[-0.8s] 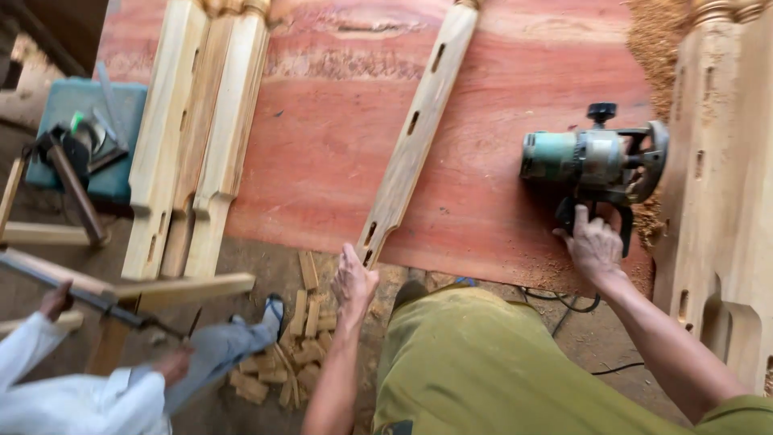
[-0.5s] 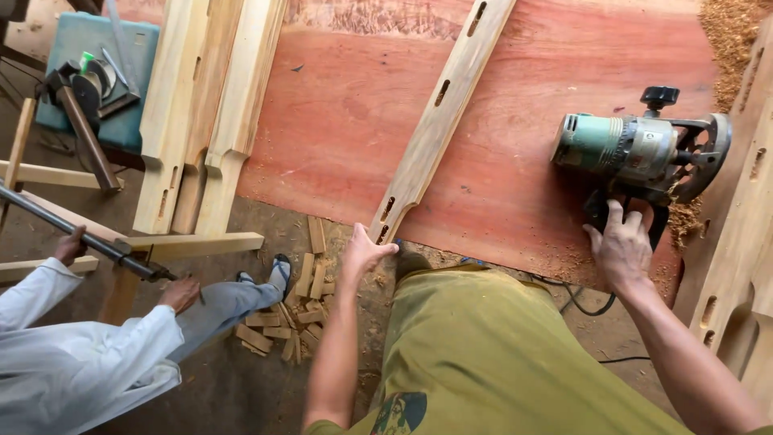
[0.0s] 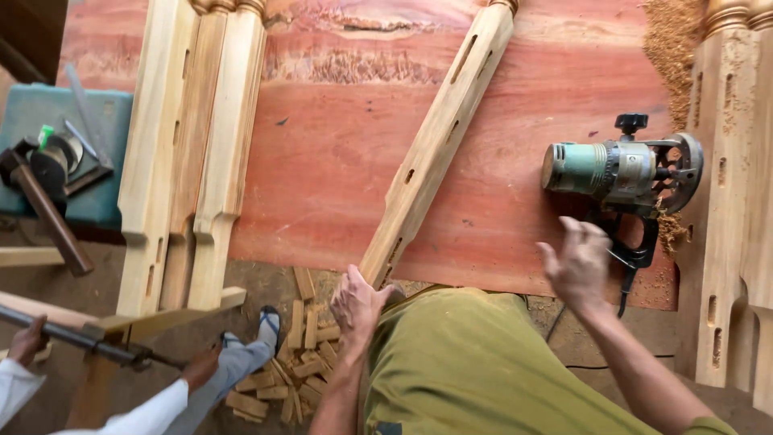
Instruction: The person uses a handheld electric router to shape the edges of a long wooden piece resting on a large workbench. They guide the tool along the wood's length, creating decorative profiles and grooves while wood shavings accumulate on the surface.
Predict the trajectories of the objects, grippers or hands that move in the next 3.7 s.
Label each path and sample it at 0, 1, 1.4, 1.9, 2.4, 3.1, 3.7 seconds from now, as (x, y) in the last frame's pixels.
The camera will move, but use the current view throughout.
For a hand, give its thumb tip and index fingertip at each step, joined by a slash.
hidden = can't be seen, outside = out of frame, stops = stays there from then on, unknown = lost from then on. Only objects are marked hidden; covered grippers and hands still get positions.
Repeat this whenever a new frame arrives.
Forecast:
turned wooden leg with mortise slots: (442, 126) (420, 118) (347, 108) (179, 122) (170, 125) (157, 129) (175, 120)
left hand: (392, 290)/(353, 269) (346, 271)/(327, 258) (246, 278)/(225, 256) (190, 296)/(149, 297) (180, 288)/(144, 287) (152, 255)/(121, 249) (169, 281)/(138, 250)
right hand: (542, 246)/(565, 218) (429, 103)/(412, 112) (330, 106)/(336, 120) (150, 124)/(166, 144) (148, 149)/(182, 162) (371, 257)/(372, 253) (384, 263)/(390, 263)

